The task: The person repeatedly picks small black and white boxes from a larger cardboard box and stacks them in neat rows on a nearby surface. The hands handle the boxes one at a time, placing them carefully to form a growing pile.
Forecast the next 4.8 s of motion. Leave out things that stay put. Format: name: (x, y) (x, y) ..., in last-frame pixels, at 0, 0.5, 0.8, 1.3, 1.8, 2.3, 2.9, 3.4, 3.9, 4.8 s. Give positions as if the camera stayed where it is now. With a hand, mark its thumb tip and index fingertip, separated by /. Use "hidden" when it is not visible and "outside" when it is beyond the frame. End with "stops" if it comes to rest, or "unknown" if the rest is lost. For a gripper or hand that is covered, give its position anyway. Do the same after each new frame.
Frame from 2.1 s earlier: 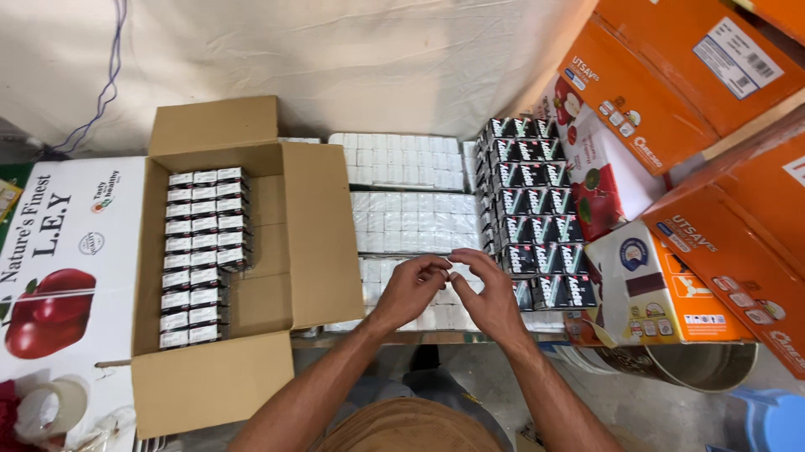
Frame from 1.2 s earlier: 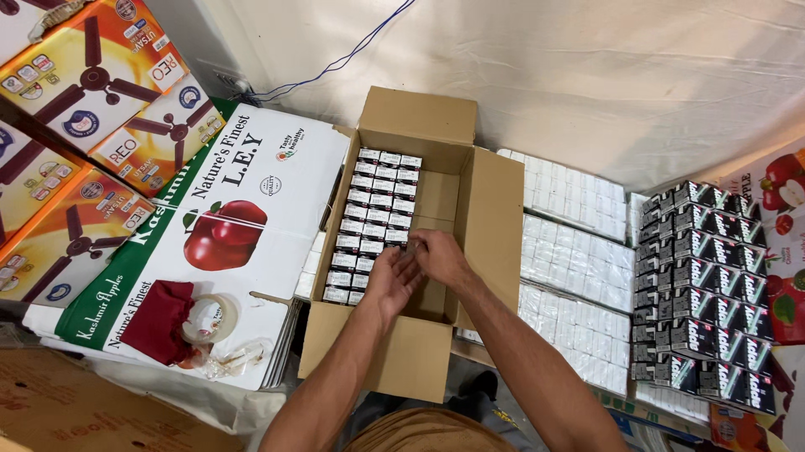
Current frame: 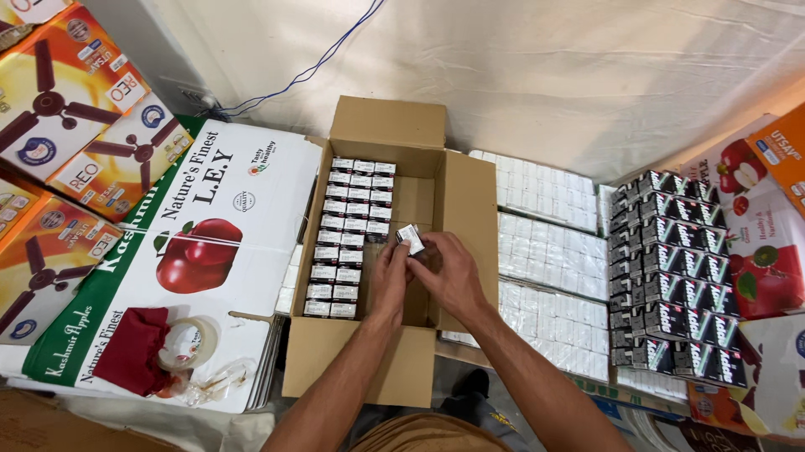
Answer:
small black and white box: (411, 240) (561, 301) (621, 345) (666, 354) (677, 354) stops
small black and white box: (377, 229) (377, 229) (377, 229) (377, 229) (377, 229) (377, 229) (377, 229) (377, 229) (381, 230) (458, 224)
left hand: (412, 239)/(405, 236) (561, 262)/(561, 296) (619, 309)/(612, 344) (629, 353)/(626, 360) (643, 352)/(643, 352) (604, 320)/(608, 322) (469, 260)/(478, 262) (387, 237)/(397, 237) (364, 228)/(379, 238) (441, 208)/(456, 220)
right hand: (409, 262)/(420, 239) (546, 326)/(576, 269) (628, 368)/(651, 327) (672, 374)/(682, 337) (674, 376)/(676, 341) (615, 335)/(615, 308) (483, 270)/(479, 259) (391, 243)/(385, 231) (387, 240)/(390, 225) (452, 251)/(468, 204)

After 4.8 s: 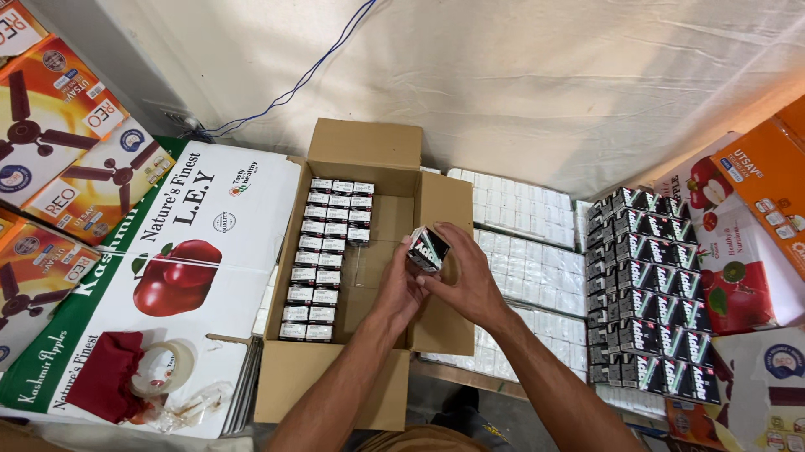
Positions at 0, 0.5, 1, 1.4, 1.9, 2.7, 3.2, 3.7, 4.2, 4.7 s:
small black and white box: (428, 249) (553, 276) (669, 242) (652, 206) (640, 196) (648, 195) stops
small black and white box: (358, 235) (358, 235) (358, 235) (358, 235) (358, 235) (358, 235) (358, 235) (358, 235) (362, 244) (376, 235)
left hand: (410, 234)/(425, 245) (555, 242)/(566, 273) (626, 224)/(634, 242) (645, 173)/(632, 192) (630, 177)/(621, 194) (601, 218)/(604, 218) (475, 251)/(481, 257) (379, 256)/(390, 253) (353, 243)/(376, 253) (373, 232)/(374, 238)
right hand: (419, 277)/(434, 230) (547, 302)/(568, 252) (659, 252)/(696, 221) (644, 212)/(673, 191) (638, 202)/(664, 182) (641, 230)/(639, 209) (493, 250)/(484, 229) (380, 247)/(373, 231) (364, 253)/(368, 236) (365, 245)/(381, 240)

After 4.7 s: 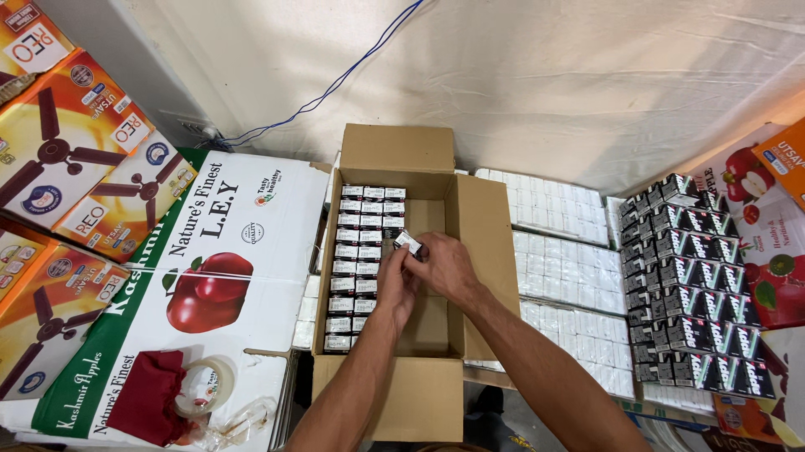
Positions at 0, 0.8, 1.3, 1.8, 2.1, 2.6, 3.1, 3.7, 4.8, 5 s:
small black and white box: (409, 244) (559, 247) (702, 248) (713, 201) (698, 200) (711, 198) (701, 194) stops
left hand: (409, 242)/(408, 247) (547, 220)/(564, 241) (712, 216)/(699, 251) (720, 173)/(683, 185) (716, 169)/(684, 189) (705, 175)/(683, 191) (633, 222)/(623, 213) (452, 247)/(461, 244) (387, 237)/(404, 244) (399, 236)/(402, 236)
right hand: (402, 256)/(416, 249) (574, 277)/(586, 224) (715, 269)/(747, 236) (719, 207)/(732, 189) (702, 209)/(709, 190) (726, 215)/(741, 194) (678, 240)/(689, 214) (469, 266)/(463, 245) (393, 246)/(400, 234) (399, 239)/(409, 230)

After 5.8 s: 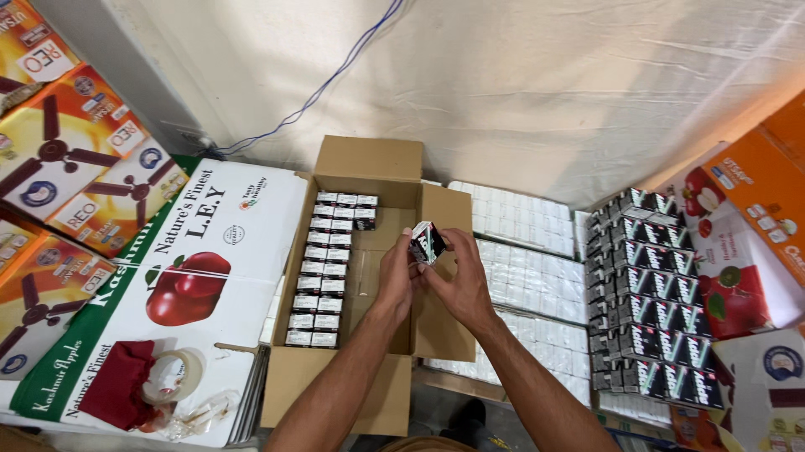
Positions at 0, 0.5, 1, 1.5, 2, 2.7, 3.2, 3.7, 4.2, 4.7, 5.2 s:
small black and white box: (429, 242) (545, 265) (646, 257) (693, 222) (684, 215) (675, 218) (678, 215) stops
left hand: (410, 226)/(421, 240) (546, 238)/(548, 265) (653, 233)/(646, 259) (657, 226)/(677, 210) (653, 243)/(668, 214) (649, 241)/(672, 213) (657, 242)/(675, 208) (598, 231)/(604, 208) (466, 249)/(467, 233) (362, 230)/(363, 224) (352, 220)/(355, 228)
right hand: (420, 266)/(438, 231) (538, 288)/(569, 242) (650, 268)/(675, 242) (697, 228)/(711, 212) (680, 222)/(698, 205) (673, 222)/(684, 212) (690, 228)/(696, 213) (636, 229)/(634, 211) (481, 251)/(478, 235) (380, 235)/(380, 216) (365, 233)/(372, 219)

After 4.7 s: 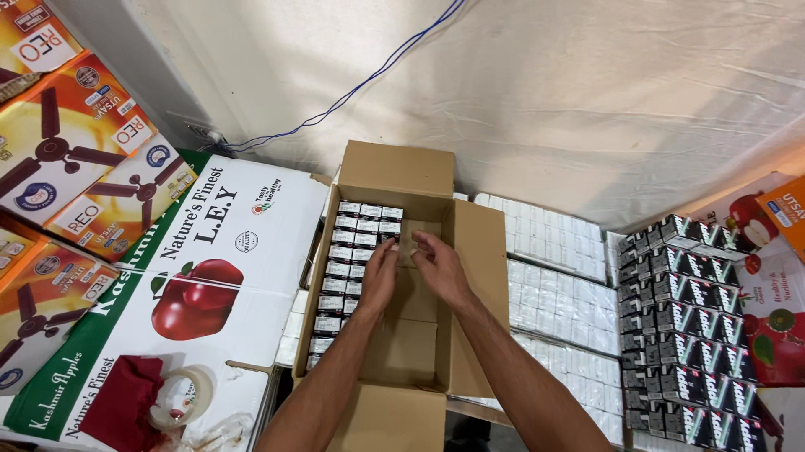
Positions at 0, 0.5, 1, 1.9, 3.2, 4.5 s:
small black and white box: (390, 229) (389, 233) (401, 246) (459, 260) (728, 295) (742, 275)
left hand: (395, 246)/(394, 237) (385, 236)/(383, 240) (402, 254)/(392, 245) (439, 250)/(450, 262) (726, 257)/(708, 272) (753, 282)/(749, 277)
right hand: (414, 252)/(413, 231) (394, 245)/(400, 229) (400, 262)/(405, 236) (447, 289)/(474, 247) (745, 307)/(767, 292) (758, 309)/(783, 286)

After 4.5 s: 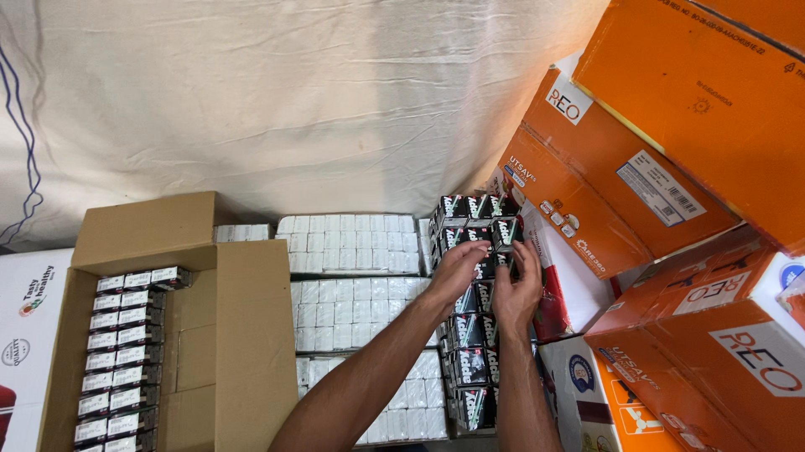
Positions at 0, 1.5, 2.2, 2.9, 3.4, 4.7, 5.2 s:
small black and white box: (167, 275) (167, 275) (167, 278) (173, 294) (280, 291) (484, 236) (482, 233)
left hand: (483, 248)/(491, 240) (111, 314)/(132, 298) (117, 292)/(149, 285) (141, 304)/(160, 293) (265, 304)/(274, 300) (464, 242)/(468, 236) (462, 240)/(464, 228)
right hand: (504, 269)/(515, 242) (158, 306)/(168, 277) (164, 295)/(165, 274) (157, 292)/(165, 276) (272, 301)/(289, 275) (486, 264)/(498, 249) (481, 263)/(489, 246)

